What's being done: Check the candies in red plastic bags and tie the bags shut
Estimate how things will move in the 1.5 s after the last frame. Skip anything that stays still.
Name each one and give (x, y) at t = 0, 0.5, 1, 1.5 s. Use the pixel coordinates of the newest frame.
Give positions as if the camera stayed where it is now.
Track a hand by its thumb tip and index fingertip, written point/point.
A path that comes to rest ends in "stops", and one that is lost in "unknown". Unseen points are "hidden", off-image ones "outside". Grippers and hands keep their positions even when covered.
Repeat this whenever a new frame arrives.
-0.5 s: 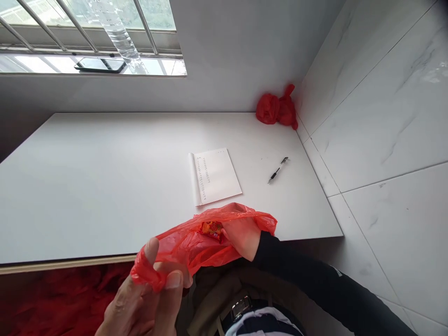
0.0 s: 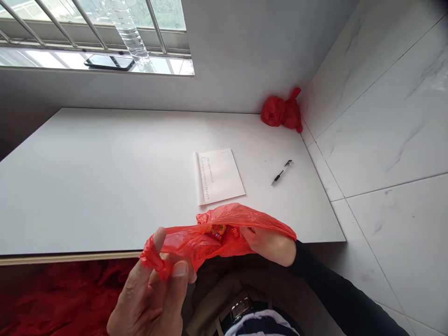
left hand: (185, 259)/(158, 243) (201, 260)/(179, 239) (198, 261)/(174, 240) (196, 259)/(176, 238)
right hand: (241, 223)/(229, 225) (249, 229)/(242, 229) (239, 228)/(234, 222) (225, 230)/(222, 221)

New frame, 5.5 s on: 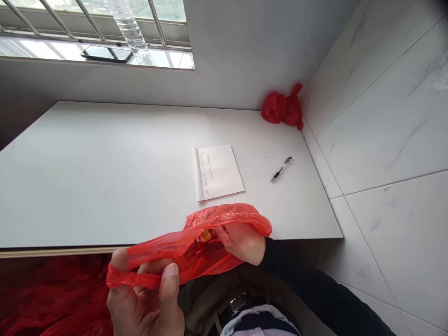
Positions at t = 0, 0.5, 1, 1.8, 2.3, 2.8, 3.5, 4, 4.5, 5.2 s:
red plastic bag of candies: (206, 243) (203, 236) (208, 231) (207, 236) (214, 232) (223, 228) (256, 236) (241, 230) (238, 220) (243, 241)
left hand: (180, 257)/(123, 254) (183, 258)/(131, 245) (186, 253)/(146, 234) (186, 259)/(150, 239) (170, 268)/(159, 235) unknown

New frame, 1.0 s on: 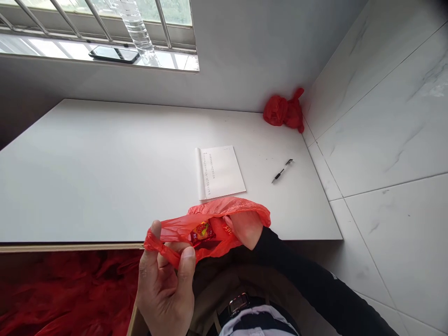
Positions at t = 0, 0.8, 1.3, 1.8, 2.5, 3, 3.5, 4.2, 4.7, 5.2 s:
red plastic bag of candies: (210, 229) (209, 233) (217, 228) (225, 226) (260, 231) (244, 226) (241, 218) (246, 238) (235, 232) (235, 236)
left hand: (191, 248)/(153, 227) (190, 253)/(158, 232) (176, 260)/(168, 228) unknown
right hand: (221, 215)/(222, 215) (217, 229)/(223, 231) (237, 222)/(235, 223) (278, 217)/(275, 202) (268, 211)/(254, 188) (254, 196)/(249, 192) (238, 232)/(227, 189) (239, 208)/(238, 217) (264, 197)/(263, 194) (257, 208)/(259, 205)

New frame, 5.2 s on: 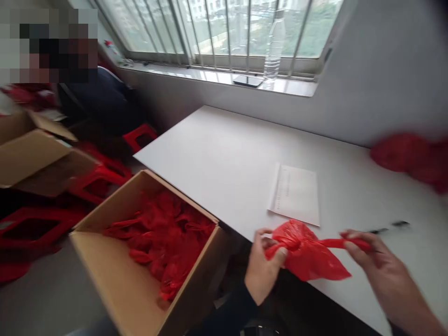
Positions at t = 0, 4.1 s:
red plastic bag of candies: (396, 152) (346, 184)
left hand: (286, 248)/(273, 234) (282, 189)/(275, 186)
right hand: (346, 242)/(346, 241) (363, 207)/(352, 193)

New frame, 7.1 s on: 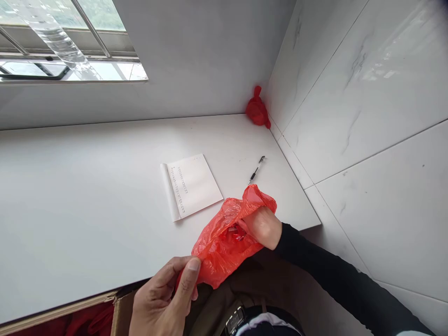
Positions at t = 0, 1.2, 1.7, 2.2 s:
red plastic bag of candies: (227, 238) (223, 244) (219, 245) (223, 244)
left hand: (199, 264)/(199, 272) (196, 265)/(185, 241) stops
right hand: (239, 217)/(237, 223) (240, 230)/(235, 223) (226, 237)/(222, 226) (241, 232)/(236, 224)

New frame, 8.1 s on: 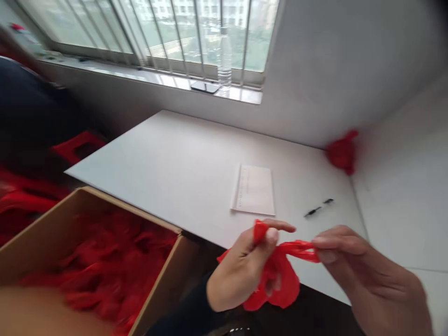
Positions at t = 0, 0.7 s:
red plastic bag of candies: (277, 275) (284, 262)
left hand: (278, 225)/(295, 231) (280, 244)/(300, 235)
right hand: (325, 261)/(318, 260) (288, 236)/(270, 228)

